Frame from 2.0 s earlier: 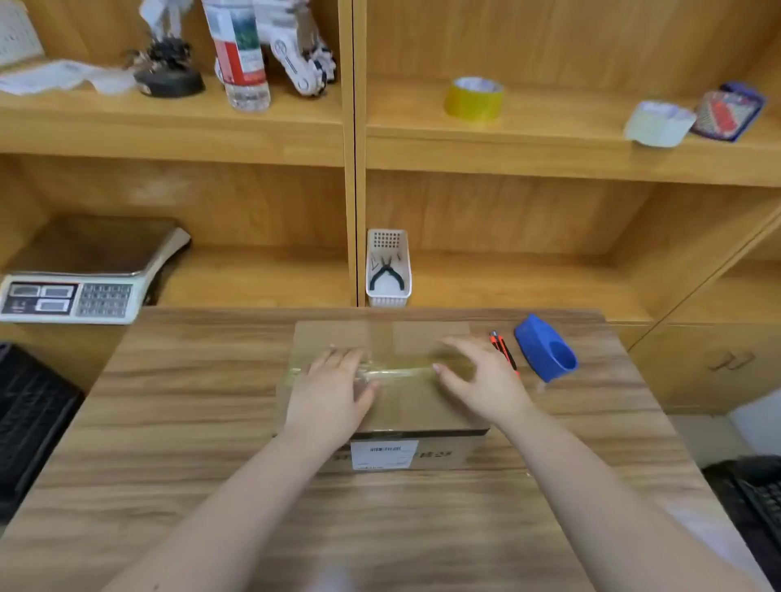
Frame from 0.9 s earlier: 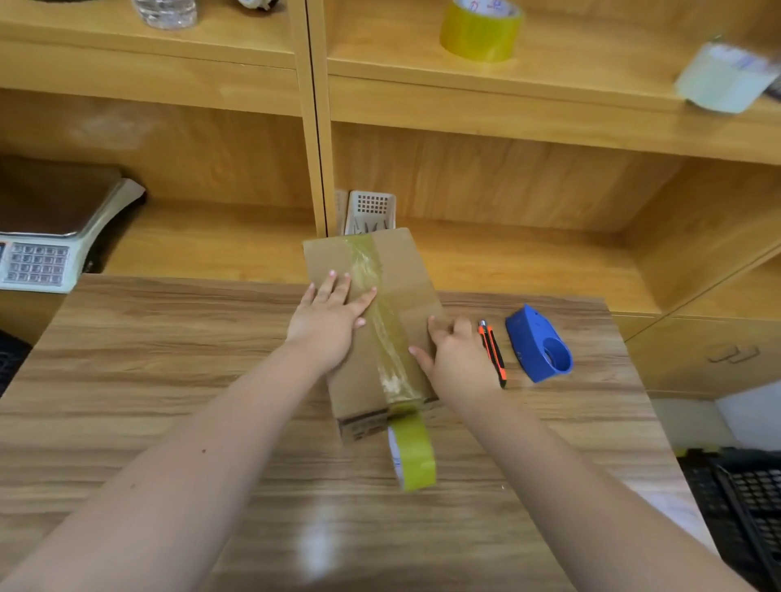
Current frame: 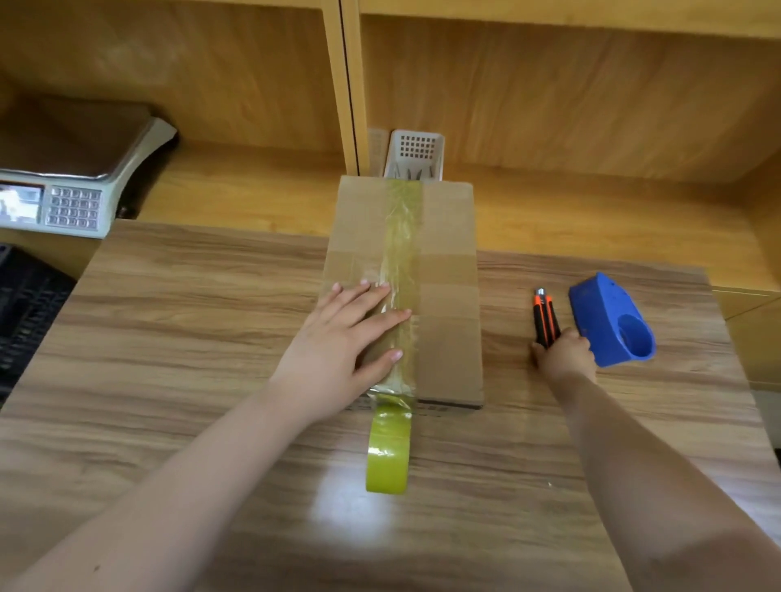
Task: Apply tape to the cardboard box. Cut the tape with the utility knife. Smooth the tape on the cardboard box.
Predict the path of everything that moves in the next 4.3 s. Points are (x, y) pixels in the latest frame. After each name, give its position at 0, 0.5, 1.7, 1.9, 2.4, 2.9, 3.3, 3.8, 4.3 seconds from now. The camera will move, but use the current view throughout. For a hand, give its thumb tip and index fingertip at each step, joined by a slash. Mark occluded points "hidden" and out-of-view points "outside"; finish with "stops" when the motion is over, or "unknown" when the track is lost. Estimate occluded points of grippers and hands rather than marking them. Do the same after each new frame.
yellow tape roll: (388, 453) (388, 453) (380, 493) (382, 493) (380, 499) (347, 483) (339, 501) stops
orange and black utility knife: (545, 321) (571, 384) (429, 497) (440, 501) (481, 521) (523, 536) (485, 577) stops
left hand: (397, 350)/(405, 311) (344, 414)/(359, 392) (376, 487)/(377, 476) (377, 487)/(376, 480) (380, 499)/(367, 495) (342, 518)/(345, 502) (292, 433)/(301, 415) (380, 405)/(389, 339) (384, 412)/(389, 338)
right hand: (534, 344)/(567, 342) (564, 398)/(554, 374) (450, 467)/(518, 457) (464, 456)/(533, 452) (502, 469)/(565, 472) (542, 496)/(540, 526) (513, 460)/(529, 467) (386, 406)/(399, 348) (396, 415)/(403, 355)

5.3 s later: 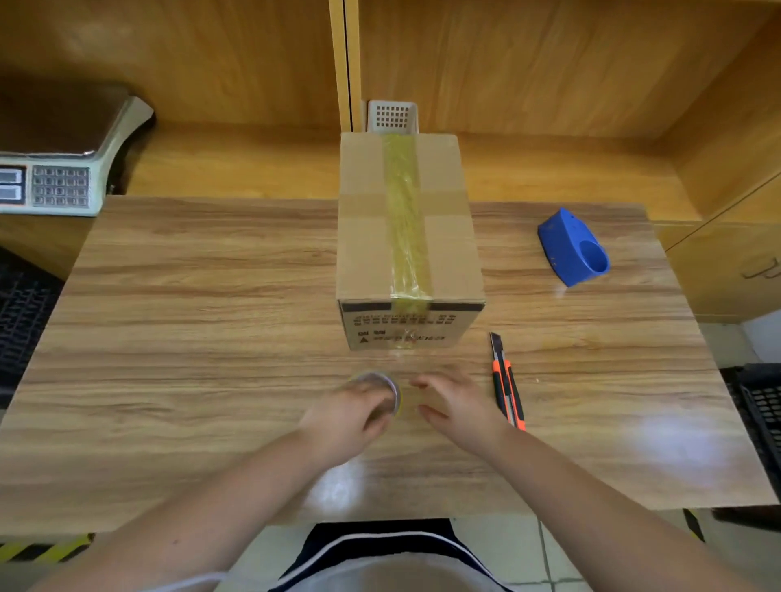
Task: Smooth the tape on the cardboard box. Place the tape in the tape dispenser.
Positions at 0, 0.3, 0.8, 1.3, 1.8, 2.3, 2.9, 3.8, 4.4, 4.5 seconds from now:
yellow tape roll: (376, 393) (372, 393) (382, 385) (407, 374) (448, 149) outside outside hidden outside outside
left hand: (395, 416)/(394, 396) (392, 421)/(397, 391) (397, 403)/(387, 377) (412, 381)/(389, 347) (486, 94)/(456, 43) outside unknown
right hand: (417, 410)/(412, 378) (391, 429)/(400, 386) (407, 397)/(407, 374) (420, 355)/(415, 352) (448, 33)/(453, 29) outside unknown

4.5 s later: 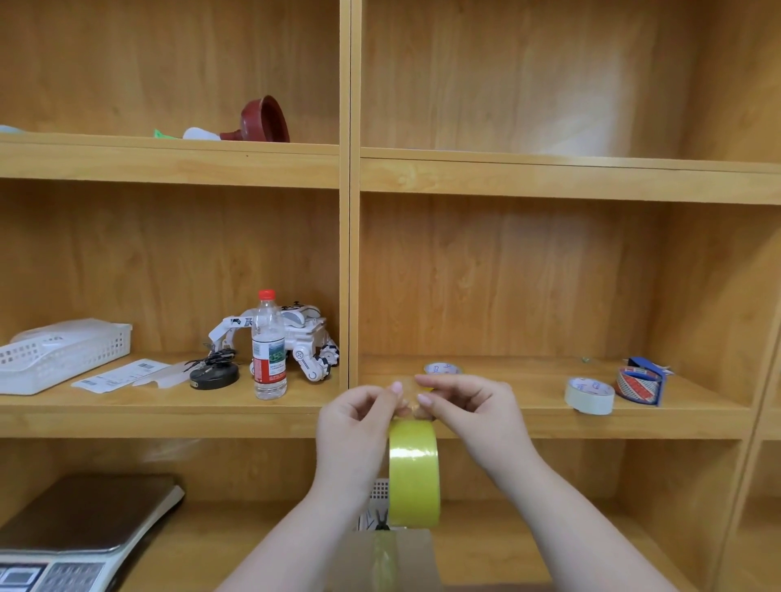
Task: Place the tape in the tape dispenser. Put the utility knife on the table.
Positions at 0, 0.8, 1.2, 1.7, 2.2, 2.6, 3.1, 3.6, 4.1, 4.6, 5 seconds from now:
yellow tape roll: (414, 474) (426, 461) (414, 463) (431, 483) (423, 479) (458, 514) (562, 585) outside outside outside outside
left hand: (400, 385)/(410, 406) (421, 395)/(408, 353) (414, 397)/(409, 401) (422, 432)/(418, 437) (419, 461)/(409, 443) (451, 514)/(446, 496) (573, 589)/(573, 559) outside outside outside outside
right hand: (418, 400)/(416, 380) (429, 388)/(429, 397) (426, 396)/(431, 405) (421, 416)/(426, 426) (435, 449)/(444, 458) (472, 507)/(473, 494) outside/(574, 585) outside outside outside outside

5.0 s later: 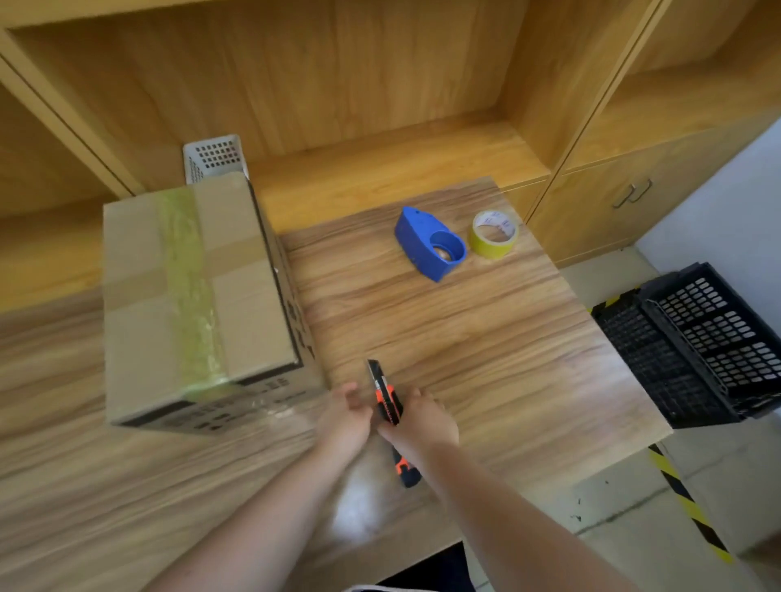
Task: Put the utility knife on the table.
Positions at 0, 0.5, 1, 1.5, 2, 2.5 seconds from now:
orange and black utility knife: (393, 421) (388, 382) (412, 305) (410, 273) (392, 276) (390, 266)
left hand: (365, 409)/(358, 385) (377, 364)/(389, 372) (397, 271)/(410, 273) (392, 243)/(397, 244) (373, 248)/(384, 254) (384, 256)/(378, 243)
right hand: (379, 418)/(408, 403) (378, 380)/(401, 377) (406, 263)/(384, 303) (399, 270)/(385, 264) (395, 289)/(402, 295) (396, 275)/(398, 257)

